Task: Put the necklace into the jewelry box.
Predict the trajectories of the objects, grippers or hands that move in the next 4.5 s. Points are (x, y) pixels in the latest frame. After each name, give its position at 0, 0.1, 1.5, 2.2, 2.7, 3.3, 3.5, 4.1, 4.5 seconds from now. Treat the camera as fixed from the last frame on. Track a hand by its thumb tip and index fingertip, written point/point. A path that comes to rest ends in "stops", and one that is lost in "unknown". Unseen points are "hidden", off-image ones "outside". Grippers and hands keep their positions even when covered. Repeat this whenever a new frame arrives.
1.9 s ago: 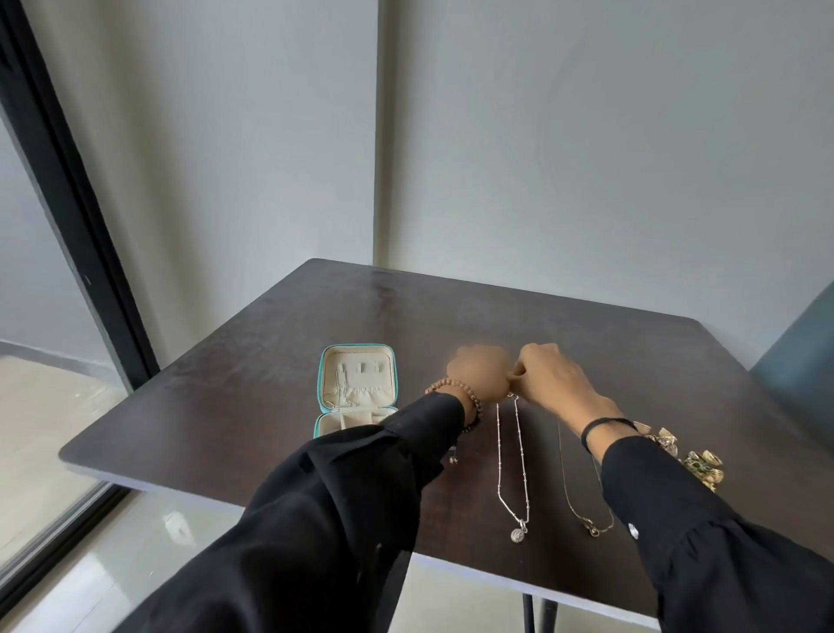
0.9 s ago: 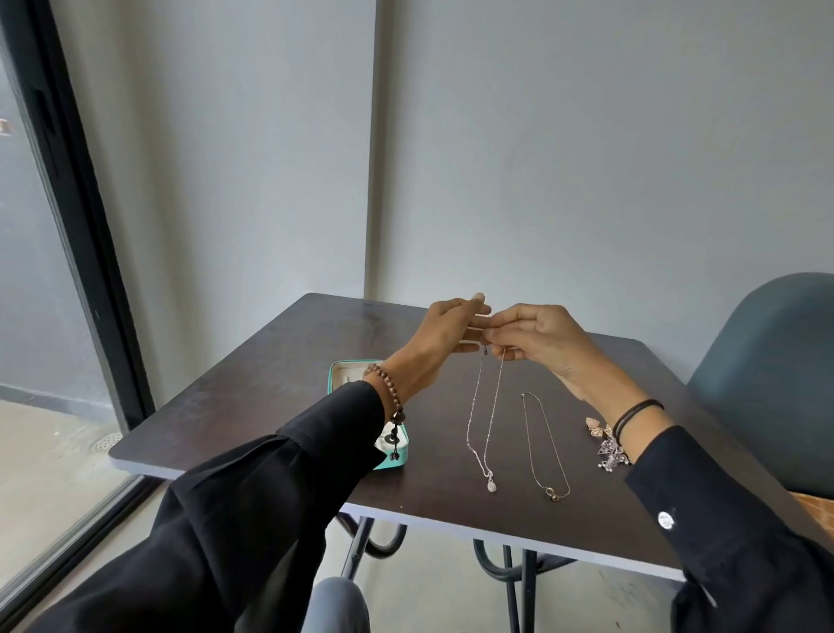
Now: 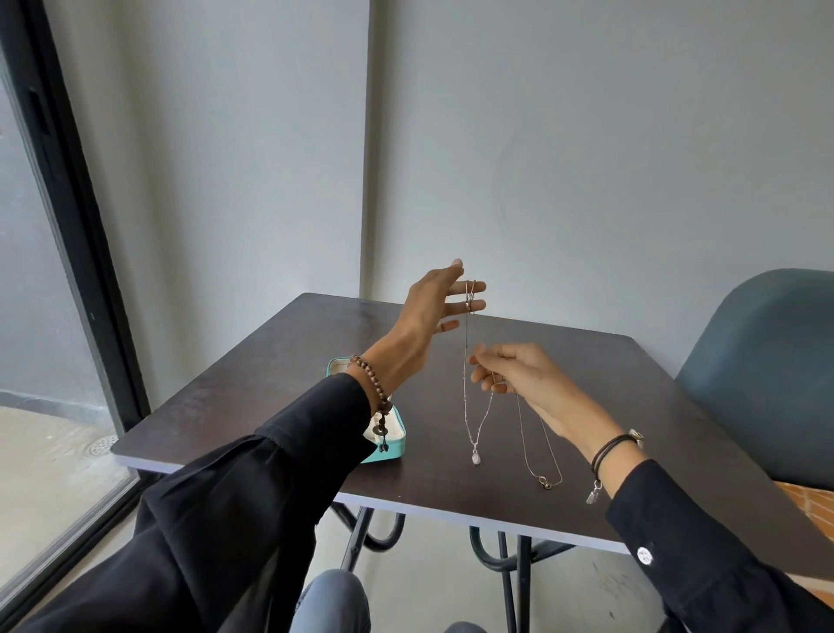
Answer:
silver necklace with oval pendant: (468, 385) (462, 379) (479, 347) (467, 359) (471, 356) (483, 356) (493, 353) (469, 368) (482, 367)
left hand: (459, 262)/(470, 273) (459, 260)/(461, 264) (464, 270)/(470, 283) (433, 277)/(469, 313) (438, 277)/(454, 328) (452, 295)/(480, 350) (452, 300)/(470, 355) (444, 300)/(469, 358) (451, 314)/(461, 375)
right hand: (477, 350)/(468, 365) (472, 358)/(467, 370) (487, 314)/(489, 317) (488, 306)/(490, 303) (479, 308)/(471, 327) (511, 290)/(519, 323) (510, 298)/(513, 319) (483, 329)/(491, 356) (499, 319)/(518, 353)

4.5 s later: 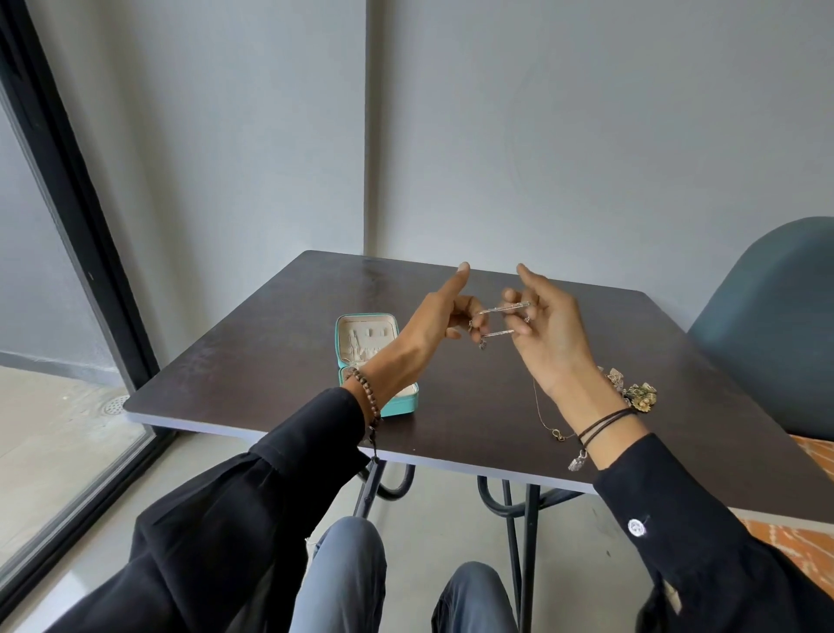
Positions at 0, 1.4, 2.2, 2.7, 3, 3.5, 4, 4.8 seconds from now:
silver necklace with oval pendant: (499, 320) (453, 326) (384, 315) (363, 319) (370, 328) (370, 326) (373, 338) (370, 337)
left hand: (466, 265)/(477, 329) (456, 295)/(451, 329) (341, 306)/(352, 315) (344, 330)/(329, 332) (341, 327)/(339, 333) (340, 328)/(341, 328) stops
right hand: (518, 269)/(538, 305) (471, 292)/(470, 309) (389, 279)/(383, 292) (370, 285)/(365, 298) (374, 292)/(368, 302) (378, 293)/(370, 304) (377, 311)/(377, 316) (392, 326)/(385, 323)

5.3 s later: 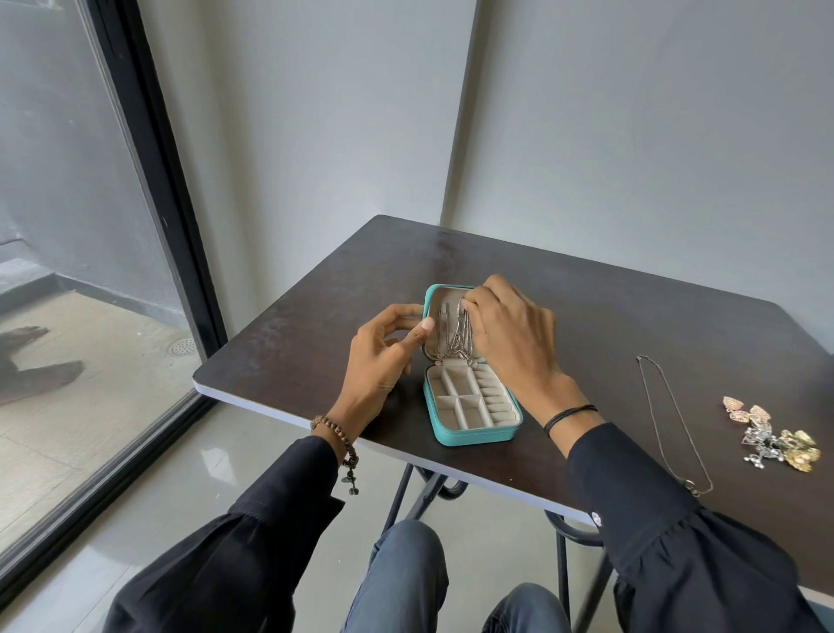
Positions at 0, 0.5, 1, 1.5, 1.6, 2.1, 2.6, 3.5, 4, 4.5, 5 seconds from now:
left hand: (427, 319)/(426, 312) (426, 320)/(426, 310) (424, 318)/(422, 308) (420, 317)/(419, 311) (417, 315)/(417, 314) (417, 315)/(412, 317) (418, 315)/(413, 317) (501, 316)/(507, 314) (615, 361)/(617, 361) (637, 356)/(625, 360) (634, 367)/(627, 359)
right hand: (474, 298)/(479, 307) (479, 322)/(475, 313) (481, 318)/(470, 297) (475, 333)/(476, 308) (481, 339)/(479, 314) (491, 361)/(470, 335) (488, 367)/(465, 340) (535, 343)/(534, 333) (638, 359)/(638, 352) (676, 370)/(665, 366) (660, 371)/(663, 374)

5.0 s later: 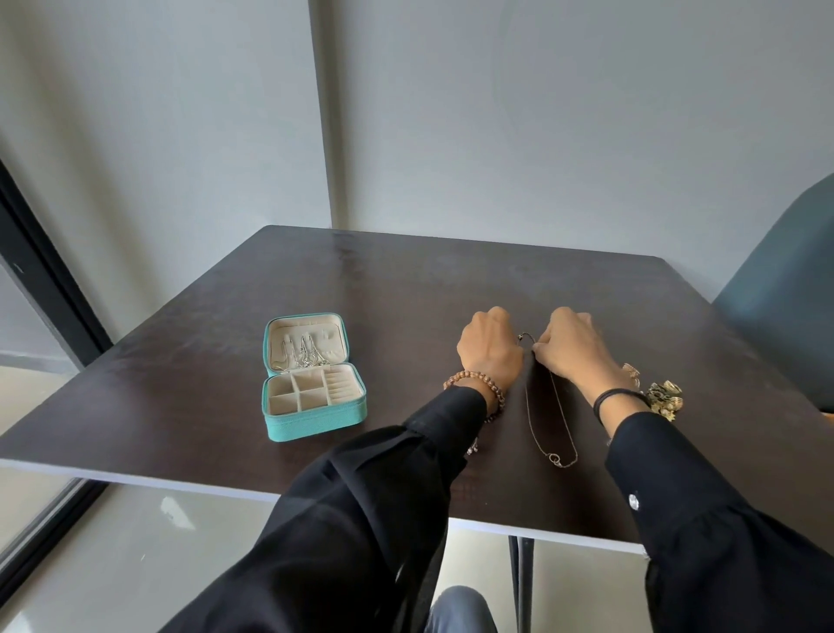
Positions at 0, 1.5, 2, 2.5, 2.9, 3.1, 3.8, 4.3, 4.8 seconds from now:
thin gold necklace: (549, 407) (458, 429) (447, 448) (440, 410) (441, 403) (459, 412) (451, 402) (453, 408) (415, 409)
left hand: (510, 346)/(504, 339) (453, 294)/(451, 312) (450, 254)/(462, 276) (455, 193)/(469, 191) (446, 237)/(453, 229) (459, 262)/(470, 272) (442, 251)/(488, 315) (425, 260)/(441, 316) (417, 265)/(428, 325)
right hand: (540, 345)/(543, 348) (518, 287)/(517, 305) (509, 298)/(506, 299) (481, 362)/(484, 361) (485, 346)/(484, 355) (474, 322)/(473, 331) (481, 281)/(491, 309) (486, 295)/(491, 310) (468, 312)/(457, 329)

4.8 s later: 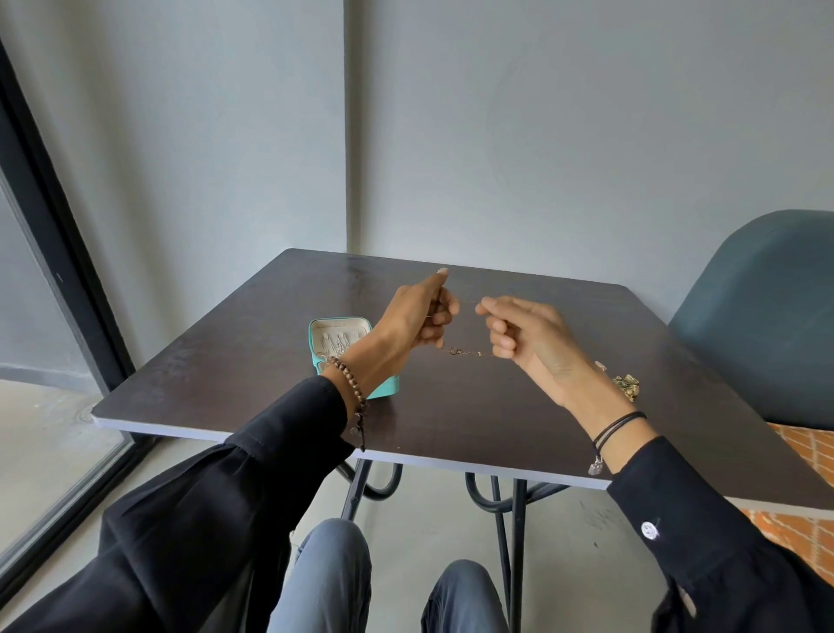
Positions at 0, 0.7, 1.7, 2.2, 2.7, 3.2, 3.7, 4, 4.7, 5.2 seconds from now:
thin gold necklace: (463, 348) (423, 343) (376, 326) (382, 321) (393, 316) (397, 316) (396, 321) (396, 321) (388, 326) (388, 326)
turquoise jewelry box: (347, 356) (347, 356) (347, 356) (348, 343) (361, 334) (364, 335) (366, 336) stops
left hand: (447, 271)/(456, 312) (406, 299)/(418, 326) (319, 331)/(318, 349) (330, 316)/(334, 321) (343, 309)/(347, 309) (343, 308)/(347, 306) (344, 306)/(347, 303) (345, 307)/(348, 303) (337, 305)/(340, 304) (334, 325)/(334, 314)
right hand: (484, 303)/(476, 315) (408, 295)/(408, 310) (371, 285)/(365, 295) (384, 281)/(379, 292) (397, 273)/(390, 284) (402, 275)/(395, 289) (399, 296)/(399, 299) (397, 294)/(398, 298) (398, 309)/(396, 309) (392, 340)/(389, 345)

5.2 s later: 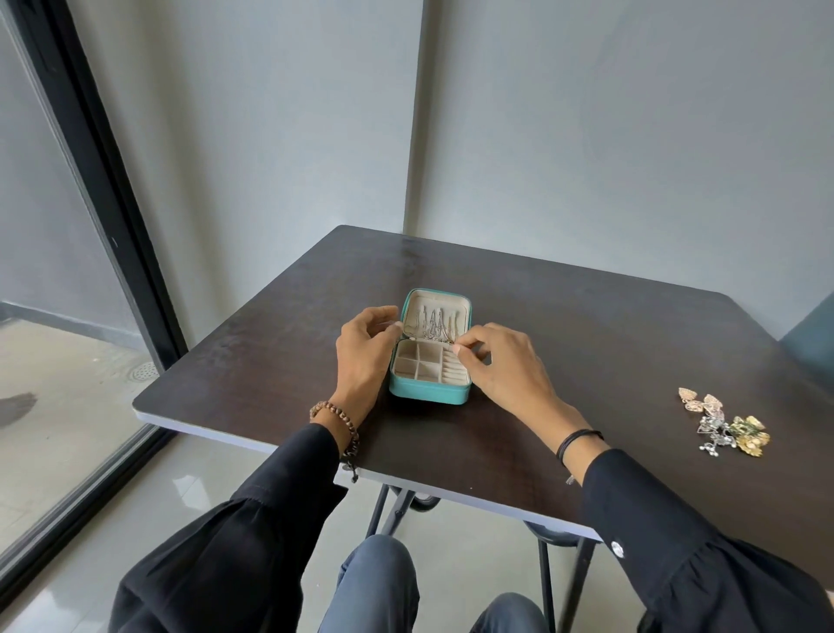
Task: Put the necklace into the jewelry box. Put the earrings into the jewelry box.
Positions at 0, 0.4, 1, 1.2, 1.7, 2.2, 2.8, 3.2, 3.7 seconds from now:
small earring: hidden hidden hidden hidden hidden (764, 424) (759, 421) (766, 420) (672, 373)
left hand: (395, 324)/(395, 311) (439, 316)/(448, 313) (645, 388)/(656, 388) (716, 426)/(722, 426) (730, 449)/(730, 423) (700, 429)/(693, 404) (697, 427)/(691, 406) (698, 420)/(701, 406) (675, 375)/(656, 360)
right hand: (461, 348)/(457, 353) (478, 348)/(476, 351) (655, 404)/(652, 397) (720, 433)/(717, 414) (744, 457)/(742, 440) (776, 443)/(763, 417) (771, 427)/(762, 417) (782, 427)/(767, 418) (687, 377)/(676, 370)

